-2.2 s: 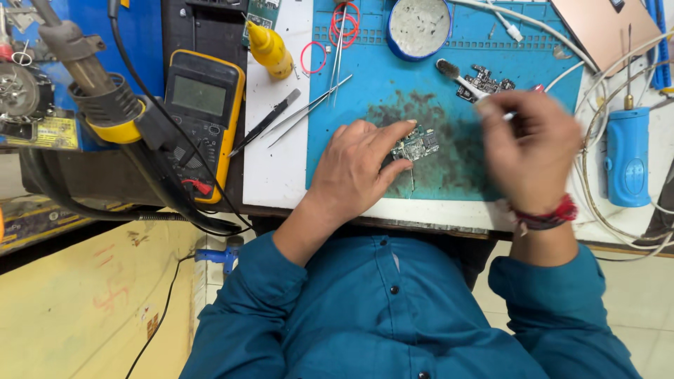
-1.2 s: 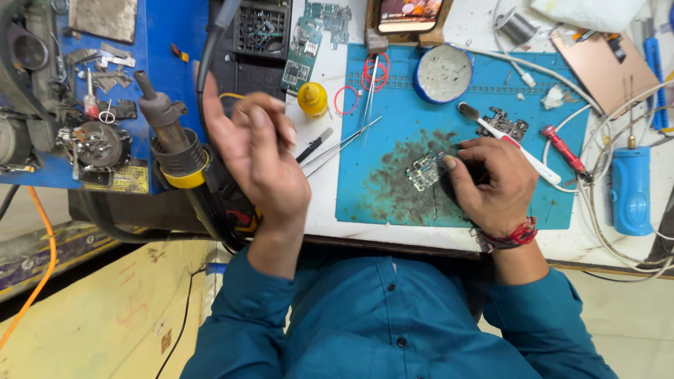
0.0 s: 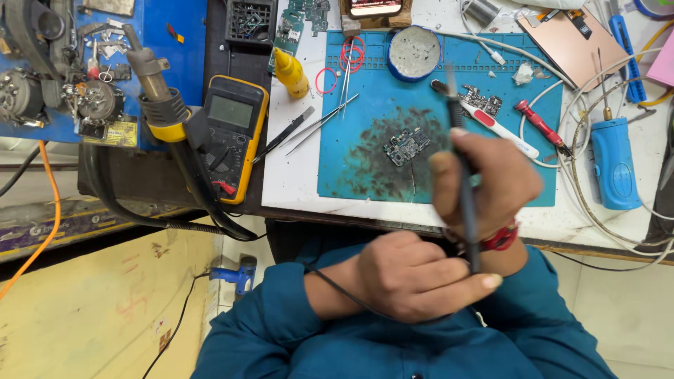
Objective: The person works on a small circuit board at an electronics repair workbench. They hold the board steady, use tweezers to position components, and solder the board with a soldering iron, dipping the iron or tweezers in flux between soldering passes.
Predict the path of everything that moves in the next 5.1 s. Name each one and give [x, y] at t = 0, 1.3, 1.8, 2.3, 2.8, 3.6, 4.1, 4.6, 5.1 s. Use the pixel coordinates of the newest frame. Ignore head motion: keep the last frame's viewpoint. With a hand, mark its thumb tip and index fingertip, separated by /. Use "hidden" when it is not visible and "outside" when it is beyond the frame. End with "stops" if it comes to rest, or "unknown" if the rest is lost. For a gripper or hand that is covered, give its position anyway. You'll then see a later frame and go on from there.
grey soldering iron: [463, 174] [504, 210] [481, 190] [470, 204] stops
left hand: [459, 282]/[498, 280] [409, 173]/[395, 127] [405, 173]/[398, 131] [399, 170]/[398, 132] stops
right hand: [440, 151]/[462, 133] [469, 186]/[474, 180] [451, 174]/[459, 162] [437, 178]/[447, 175] [432, 181]/[441, 180] stops

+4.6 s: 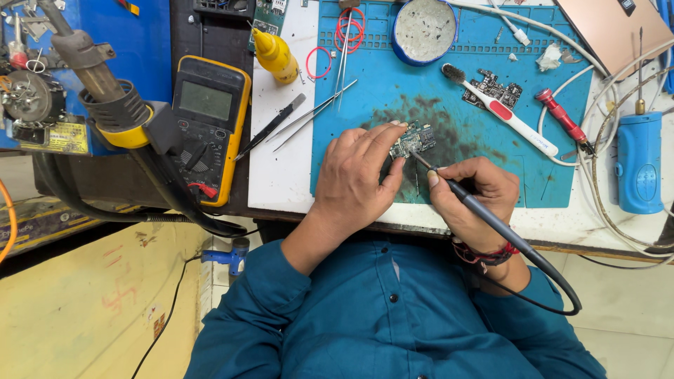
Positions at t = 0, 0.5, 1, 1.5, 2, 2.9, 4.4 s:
grey soldering iron: [474, 204] [474, 204] [475, 204] [475, 217] [472, 215] [472, 214] [467, 220]
right hand: [435, 174]/[443, 172] [433, 174]/[443, 173] [437, 174]/[448, 174] [446, 182]/[455, 176] [437, 184]/[445, 183] [435, 183]/[442, 181] [433, 180]/[443, 188]

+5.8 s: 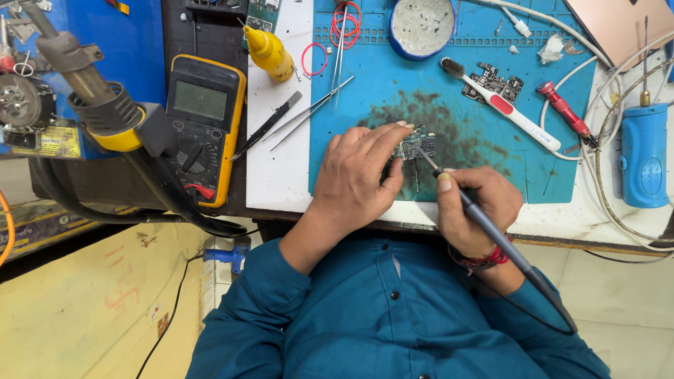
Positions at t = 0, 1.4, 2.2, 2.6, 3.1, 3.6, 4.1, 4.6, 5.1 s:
grey soldering iron: [474, 211] [489, 202] [487, 210] stops
silver tweezers: [311, 109] [311, 109] [301, 102] [300, 124] [292, 126] [344, 70] [356, 34] [358, 34] [357, 28]
silver tweezers: [339, 55] [339, 55] [320, 48] [326, 43] stops
left hand: [398, 163]/[408, 127] [245, 127]/[246, 108] [286, 129]/[283, 113] [284, 130]/[279, 125] [315, 128]/[316, 111] [373, 64]/[370, 38] [384, 24]/[387, 10] [388, 25]/[392, 10] [386, 23]/[387, 9]
right hand: [445, 173]/[452, 176] [458, 164]/[470, 158] [453, 169]/[468, 163] [452, 171]/[468, 163] stops

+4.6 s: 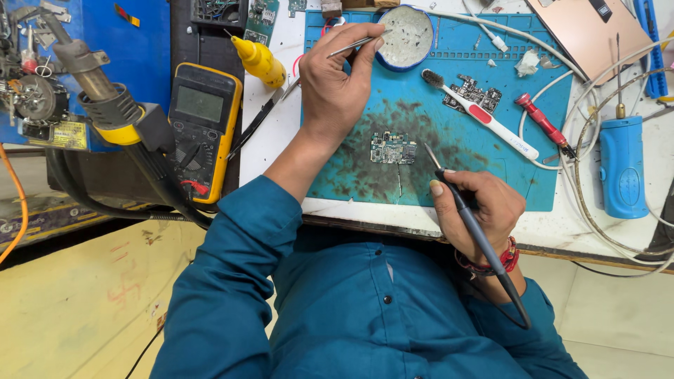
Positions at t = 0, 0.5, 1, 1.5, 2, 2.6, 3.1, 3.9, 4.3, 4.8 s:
grey soldering iron: [468, 217] [468, 216] [473, 215] [421, 183] [424, 182] [463, 205] [453, 211] stops
silver tweezers: [348, 47] [347, 42] [312, 103] [307, 145] [325, 153] [335, 155] stops
left hand: [377, 39]/[379, 26] [374, 37]/[374, 25] [342, 103]/[336, 88] [338, 144]/[333, 132] [357, 151]/[353, 142] [366, 157]/[365, 151] stops
right hand: [435, 182]/[451, 175] [436, 181]/[452, 175] [442, 179]/[455, 165] [409, 164]/[407, 128] [397, 168]/[411, 131] [428, 177]/[433, 171] [411, 180]/[418, 177] stops

